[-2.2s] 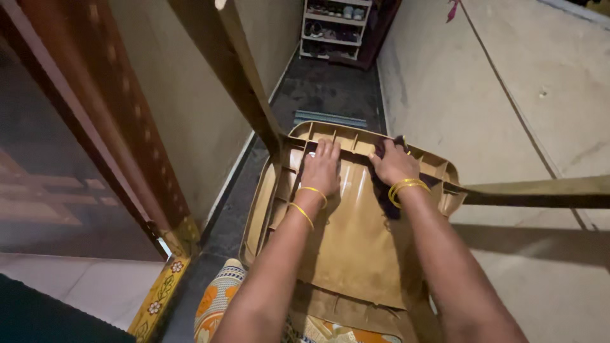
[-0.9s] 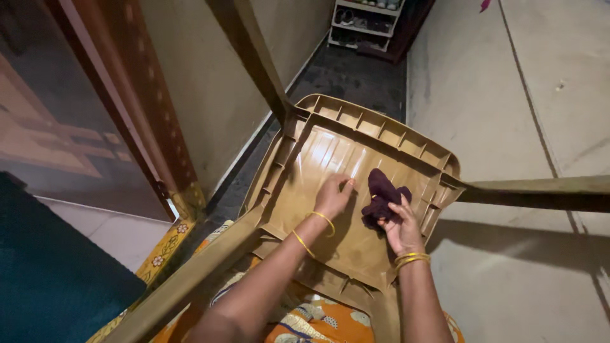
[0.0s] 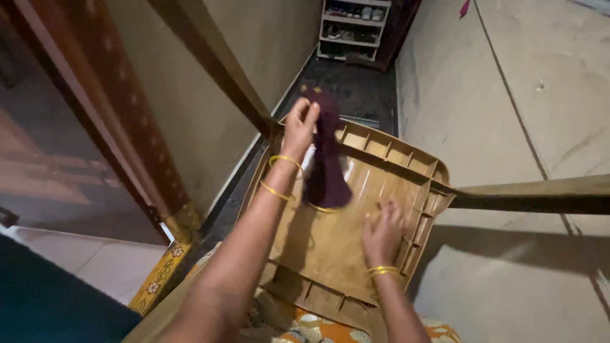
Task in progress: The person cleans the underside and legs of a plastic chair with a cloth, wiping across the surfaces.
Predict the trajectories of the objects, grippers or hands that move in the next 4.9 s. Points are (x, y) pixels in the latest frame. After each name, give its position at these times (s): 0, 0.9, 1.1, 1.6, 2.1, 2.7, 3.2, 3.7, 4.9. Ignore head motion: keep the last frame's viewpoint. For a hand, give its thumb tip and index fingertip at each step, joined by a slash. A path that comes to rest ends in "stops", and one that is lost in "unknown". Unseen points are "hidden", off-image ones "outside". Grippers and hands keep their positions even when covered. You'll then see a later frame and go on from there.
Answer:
dark purple cloth with yellow trim: (324, 152) (312, 150) (311, 153) (298, 154) (300, 157) (295, 171) (297, 160) (295, 161) (284, 184)
left hand: (318, 105)/(318, 111) (322, 127)/(319, 122) (315, 115)/(316, 115) (306, 125)/(296, 124) (311, 123)/(299, 118) (295, 164)/(289, 157) (301, 144)/(294, 133) (300, 146)/(290, 141) (281, 173)/(267, 169)
right hand: (367, 215)/(380, 201) (355, 231)/(363, 209) (355, 230)/(362, 208) (355, 230)/(362, 209) (357, 229)/(364, 208) (355, 232)/(363, 211) (357, 229)/(365, 208) (355, 233)/(363, 212) (358, 229)/(367, 209)

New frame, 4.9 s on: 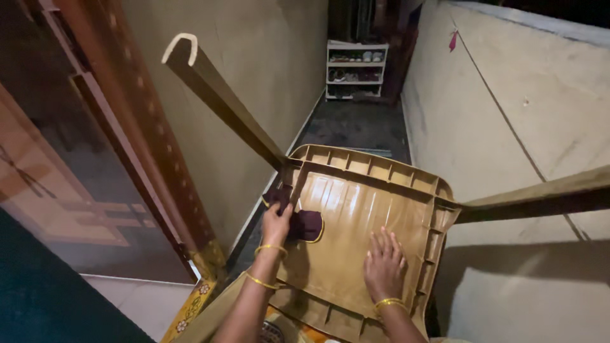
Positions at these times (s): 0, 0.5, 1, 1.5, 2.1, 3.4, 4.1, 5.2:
tan plastic chair: (355, 238) (359, 240) (358, 242) (352, 235) (352, 237) (351, 242) (347, 242) (328, 233)
dark purple cloth with yellow trim: (295, 217) (365, 229) (346, 233) (383, 248) (351, 235) (385, 247) (387, 244) (368, 236)
left hand: (292, 207)/(279, 205) (354, 195)/(351, 188) (316, 234)/(309, 210) (315, 236)/(309, 213) (315, 237)/(307, 216) (358, 161)/(353, 150) (364, 150)/(348, 161) (331, 132)/(318, 149)
right hand: (368, 255)/(374, 234) (429, 227)/(433, 219) (337, 236)/(338, 215) (388, 223)/(392, 206) (334, 230)/(333, 209) (380, 254)/(392, 236) (381, 252)/(391, 234) (383, 205)/(384, 189)

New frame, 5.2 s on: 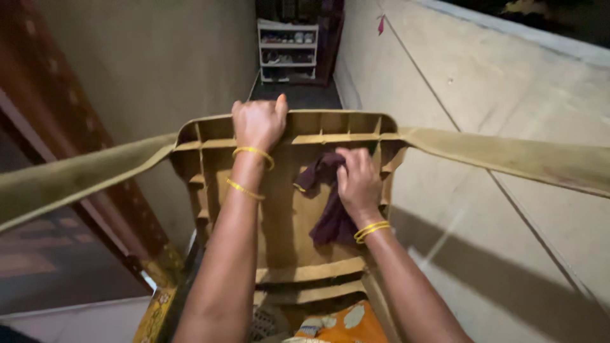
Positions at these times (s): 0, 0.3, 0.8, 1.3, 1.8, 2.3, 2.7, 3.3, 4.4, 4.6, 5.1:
tan plastic chair: (291, 200) (294, 200) (302, 199) (300, 195) (300, 198) (298, 195) (301, 198) (304, 194) (299, 196) (307, 196) (306, 196)
dark purple cloth with yellow trim: (332, 195) (323, 126) (322, 144) (376, 145) (336, 173) (304, 150) (304, 150) (279, 154) (208, 181) (214, 176) (214, 197)
left hand: (283, 96)/(270, 117) (284, 93)/(274, 115) (299, 90)/(288, 111) (295, 90)/(285, 111) (289, 90)/(280, 108) (287, 92)/(276, 108) (284, 81)/(277, 85) (289, 86)/(277, 103) (210, 135)/(192, 122) (210, 122)/(194, 118) (208, 152)/(205, 154)
right hand: (342, 166)/(341, 149) (328, 78)/(331, 69) (334, 87)/(339, 96) (397, 94)/(397, 96) (299, 105)/(299, 102) (336, 89)/(348, 103) (346, 88)/(359, 109) (346, 86)/(358, 105) (349, 91)/(358, 111) stops

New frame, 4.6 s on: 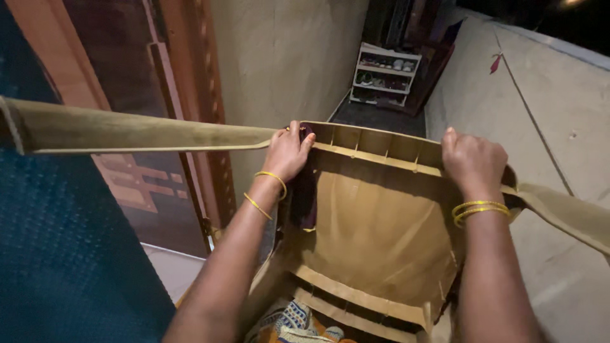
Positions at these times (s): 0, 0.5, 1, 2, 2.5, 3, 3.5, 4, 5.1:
dark purple cloth with yellow trim: (305, 181) (301, 200) (347, 180) (316, 211) (338, 216) (382, 209) (364, 223) (449, 193) (411, 192)
left hand: (312, 134)/(299, 127) (305, 160)/(301, 161) (307, 126)/(309, 116) (330, 144)/(325, 148) (364, 144)/(362, 143) (407, 172)/(409, 146) (387, 151)/(382, 150) (432, 99)/(437, 96) (401, 117)/(376, 136)
right hand: (453, 130)/(457, 151) (452, 131)/(455, 152) (453, 131)/(454, 151) (452, 131)/(453, 155) (453, 131)/(454, 154) (455, 131)/(456, 153) (453, 128)/(452, 150) (456, 140)/(456, 152) (440, 180)/(458, 173)

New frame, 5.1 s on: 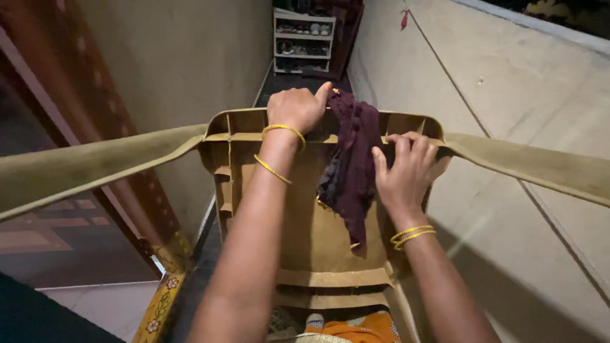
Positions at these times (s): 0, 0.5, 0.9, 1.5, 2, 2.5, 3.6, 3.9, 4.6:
dark purple cloth with yellow trim: (351, 164) (389, 171) (396, 165) (359, 176) (377, 193) (379, 187) (401, 193) (392, 233) (397, 126)
right hand: (376, 147)/(392, 137) (462, 123)/(455, 123) (423, 108)/(425, 96) (343, 133)/(361, 117) (382, 141)/(393, 129) (379, 140)/(394, 141) (419, 146)/(427, 138) (414, 201)/(419, 180) (372, 132)/(402, 97)

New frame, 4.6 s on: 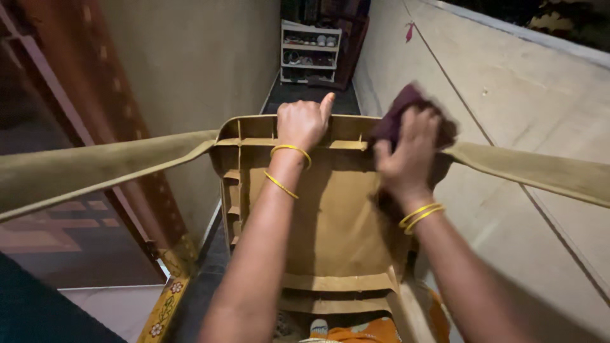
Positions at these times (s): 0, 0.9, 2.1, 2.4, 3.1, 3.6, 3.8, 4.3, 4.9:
dark purple cloth with yellow trim: (405, 133) (393, 189) (407, 231) (409, 237) (358, 164) (370, 155) (387, 160) (366, 177) (350, 162)
left hand: (332, 97)/(312, 120) (334, 101)/(314, 121) (333, 96)/(315, 118) (334, 95)/(316, 117) (329, 97)/(315, 116) (326, 99)/(311, 118) (326, 97)/(312, 118) (326, 95)/(318, 111) (326, 97)/(318, 107)
right hand: (380, 139)/(410, 106) (395, 163)/(385, 143) (425, 204)/(422, 182) (437, 214)/(433, 199) (336, 90)/(340, 99) (393, 104)/(404, 116) (416, 108)/(423, 121) (325, 113)/(330, 115) (371, 124)/(378, 118)

